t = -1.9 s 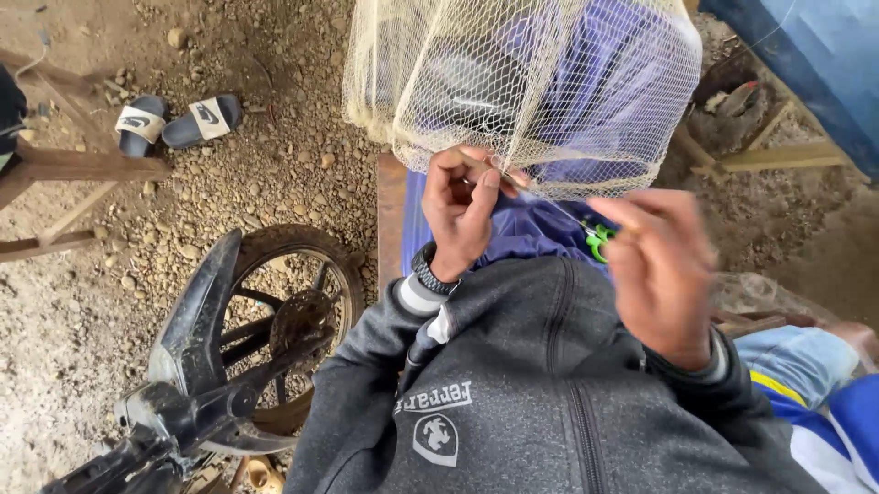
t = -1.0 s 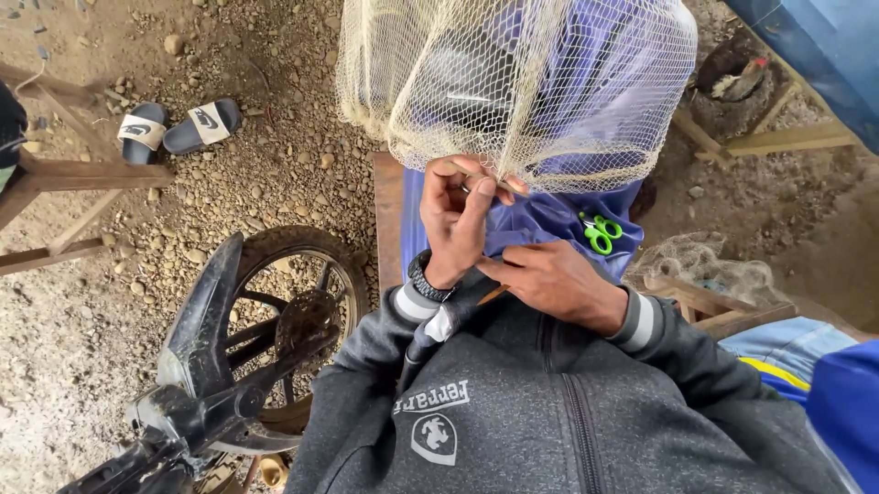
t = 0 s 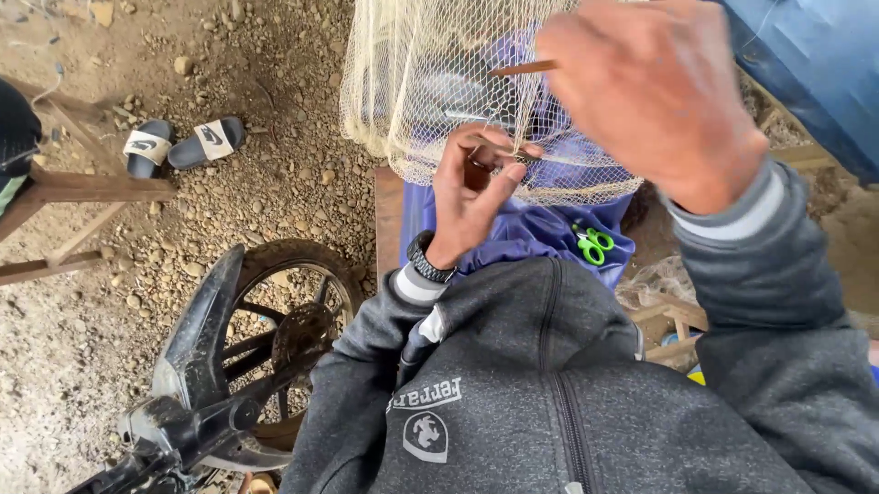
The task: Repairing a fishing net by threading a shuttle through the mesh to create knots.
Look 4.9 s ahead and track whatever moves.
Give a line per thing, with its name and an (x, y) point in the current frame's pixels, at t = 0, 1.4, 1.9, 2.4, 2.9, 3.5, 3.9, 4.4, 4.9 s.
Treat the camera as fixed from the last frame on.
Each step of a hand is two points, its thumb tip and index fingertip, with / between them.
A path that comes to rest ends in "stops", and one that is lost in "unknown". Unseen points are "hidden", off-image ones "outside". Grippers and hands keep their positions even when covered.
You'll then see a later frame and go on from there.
long wooden netting shuttle: (536, 67) (496, 148) (361, 255) (456, 194) (541, 140) (476, 228) (429, 292) (405, 258) (420, 259)
short wooden mesh gauge stick: (505, 151) (463, 148) (466, 140) (461, 143) (465, 147) (474, 154) stops
left hand: (521, 164)/(506, 141) (486, 161)/(476, 150) (477, 158)/(459, 144) (468, 146)/(461, 137) (475, 152)/(465, 139) (475, 162)/(465, 149) (475, 165)/(460, 155) (470, 156)/(463, 152) (484, 161)/(461, 152)
right hand: (567, 45)/(582, 76) (502, 158)/(504, 131) (388, 233)/(385, 242) (567, 111)/(545, 109) (513, 184)/(513, 174) (486, 226)/(481, 226) (427, 278)/(413, 267) (396, 267)/(389, 210) (416, 268)/(408, 214)

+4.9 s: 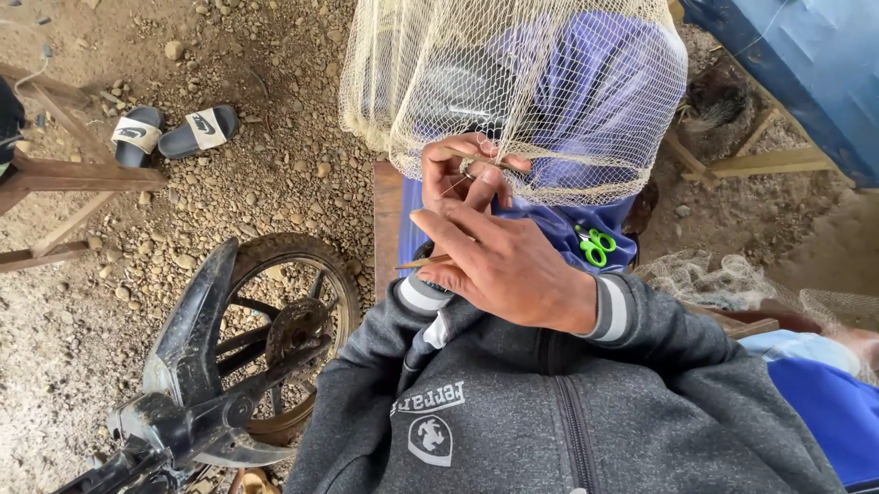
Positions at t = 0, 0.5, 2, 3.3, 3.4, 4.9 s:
long wooden netting shuttle: (426, 262) (424, 283) (481, 171) (463, 294) (462, 297) (461, 141)
short wooden mesh gauge stick: (485, 159) (479, 164) (456, 162) (481, 188) (481, 190) hidden
left hand: (494, 161)/(470, 151) (478, 160)/(462, 155) (474, 177)/(463, 163) (487, 190)/(475, 181) (487, 193)/(473, 182) (471, 170)/(466, 162)
right hand: (422, 271)/(414, 215) (419, 302)/(405, 232) (465, 178)/(469, 168) (476, 274)/(452, 255) (475, 279)/(449, 254) (502, 153)/(483, 139)

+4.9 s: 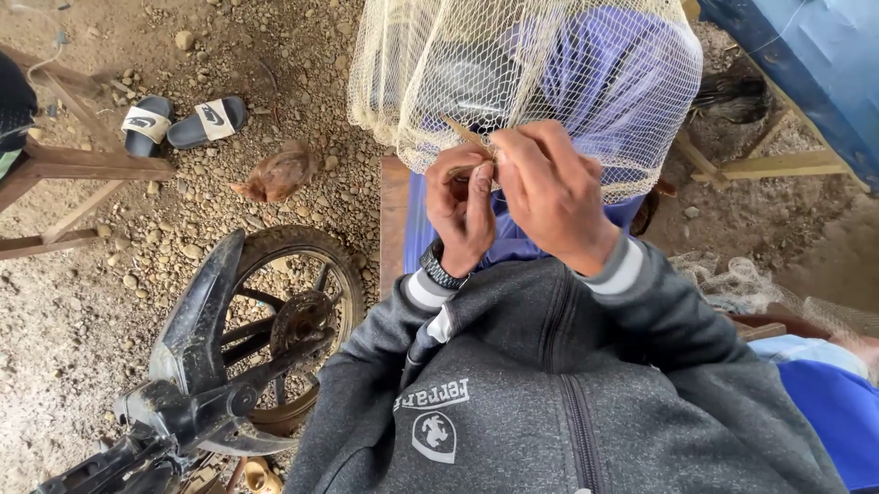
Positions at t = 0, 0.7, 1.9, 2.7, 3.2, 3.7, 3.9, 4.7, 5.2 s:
long wooden netting shuttle: (470, 136) hidden (594, 76) (530, 242) (548, 279) (511, 260) (506, 265) (495, 248) (489, 239)
short wooden mesh gauge stick: hidden hidden (487, 170) (495, 185) (498, 183) (497, 189) (495, 187) (485, 176) (481, 172)
left hand: (479, 166)/(474, 157) (485, 178)/(479, 167) (483, 178)/(482, 168) (505, 188)/(494, 174) (506, 183)/(489, 173) (508, 190)/(491, 180) (494, 187)/(483, 179) (487, 177)/(479, 173) (485, 176)/(480, 171)
right hand: (511, 149)/(493, 135) (501, 138)/(486, 146) (536, 142)/(529, 147) (616, 315)/(560, 297) (544, 237)/(527, 220) (505, 245)/(486, 234) (498, 246)/(481, 238) (503, 247)/(485, 243) (492, 227)/(489, 223)

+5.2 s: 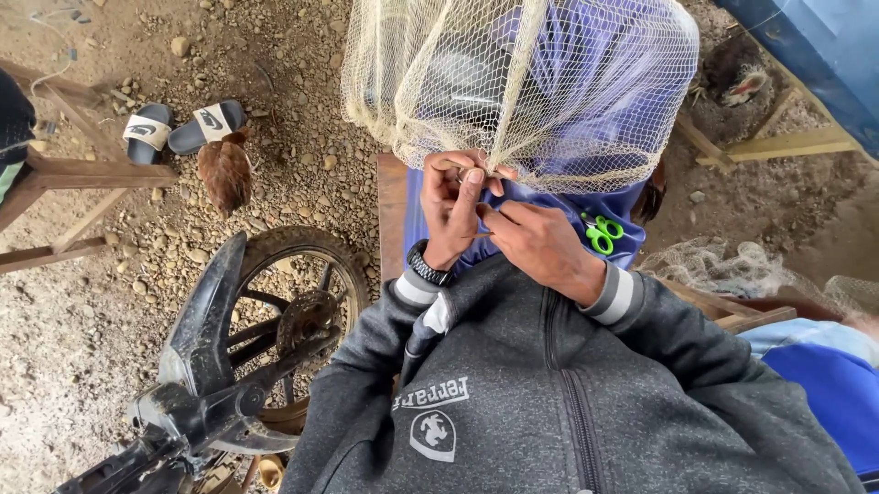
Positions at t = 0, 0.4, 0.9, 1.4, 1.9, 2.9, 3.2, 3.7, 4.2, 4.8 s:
cream fishing net: (519, 86) (521, 90) (519, 76) (514, 63) (486, 74) (496, 71) (493, 75) (491, 72) (503, 76) (509, 75)
long wooden netting shuttle: (485, 233) (480, 243) (487, 238) hidden hidden (542, 125) (524, 130) (495, 135) (345, 369) (335, 380)
short wooden mesh gauge stick: (472, 166) (473, 168) (473, 149) (480, 139) (489, 126) (491, 140) (489, 142) (467, 131) (482, 136) (488, 152)
left hand: (477, 171)/(471, 165) (480, 169)/(473, 166) (476, 153)/(470, 147) (505, 127)/(495, 126) (476, 124)/(486, 128) (484, 141)/(490, 139) (489, 149)/(491, 146) (483, 143)/(481, 136) (477, 136)/(479, 141) (478, 159)/(483, 149)
right hand: (487, 222)/(484, 217) (483, 229)/(490, 231) (499, 217)/(489, 209) (444, 173)/(461, 170) (539, 81)/(567, 104) (567, 88)/(584, 110) (521, 113)/(565, 131) (497, 141)/(505, 116) (368, 339)/(355, 351) (358, 364)/(324, 364)

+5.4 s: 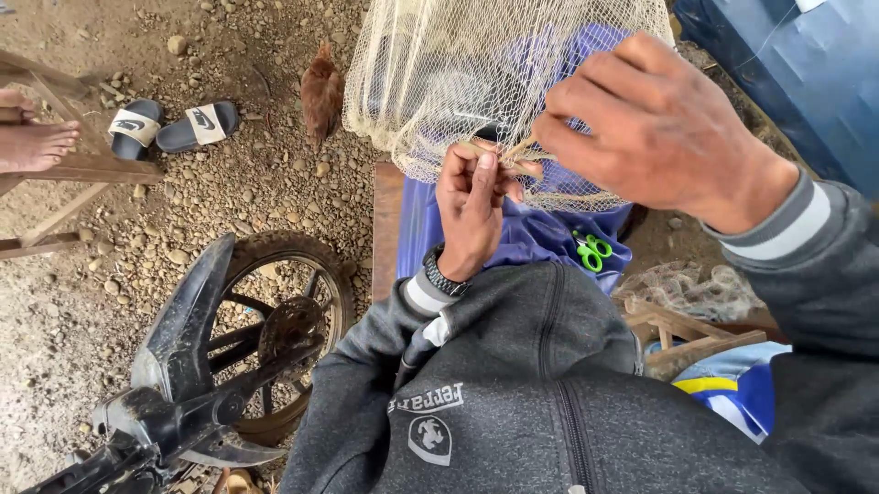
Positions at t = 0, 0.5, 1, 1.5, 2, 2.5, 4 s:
cream fishing net: (505, 89) (503, 88) (518, 88) (524, 95) (529, 94) (521, 93) (520, 84)
long wooden netting shuttle: (527, 141) (519, 136) (452, 204) (347, 366) (376, 344) (347, 379) (455, 127)
short wooden mesh gauge stick: (494, 158) (491, 162) (472, 160) (498, 183) (498, 181) (486, 185) hidden
left hand: (488, 157)/(494, 161) (485, 163)/(489, 170) (478, 169)/(477, 184) (489, 185)/(494, 184) (488, 181)/(496, 179) (490, 187)/(485, 182) (465, 166)/(462, 154)
right hand: (546, 101)/(558, 120) (537, 107)/(556, 121) (471, 169)/(477, 180) (389, 333)/(355, 349) (413, 332)/(379, 335) (380, 351)/(347, 365) (478, 140)/(471, 121)

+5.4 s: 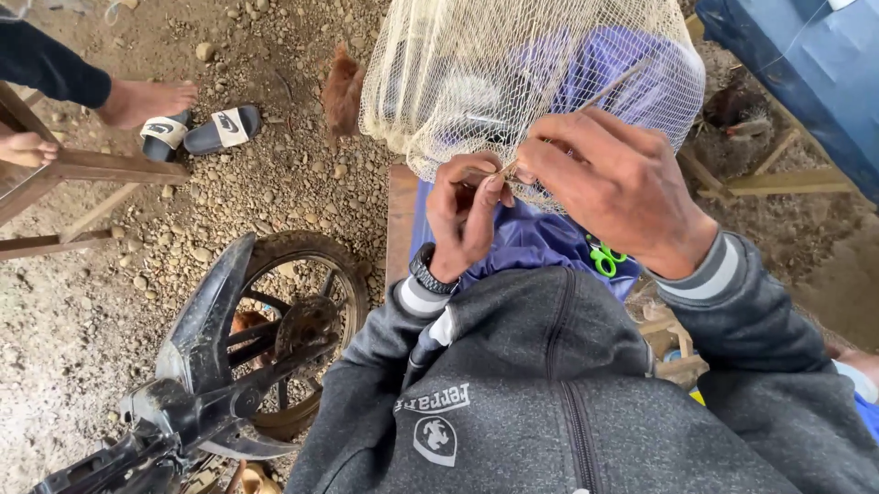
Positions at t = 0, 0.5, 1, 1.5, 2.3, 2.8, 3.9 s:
long wooden netting shuttle: (604, 91) (700, 41) (574, 69) (553, 75) (525, 177) (593, 211) hidden
short wooden mesh gauge stick: (488, 173) (486, 159) (487, 169) (489, 175) (476, 170) (496, 183) (495, 195)
left hand: (491, 177)/(490, 168) (481, 163)/(481, 154) (491, 175)/(486, 163) (491, 181)/(492, 168) (490, 179)/(480, 169) (498, 188)/(488, 178) (499, 201)/(491, 193)
right hand: (532, 141)/(534, 156) (865, 13)/outside (536, 116)/(528, 129) (537, 128)/(532, 144) (506, 235)/(511, 219) (589, 223)/(549, 215) (516, 255)/(497, 247)

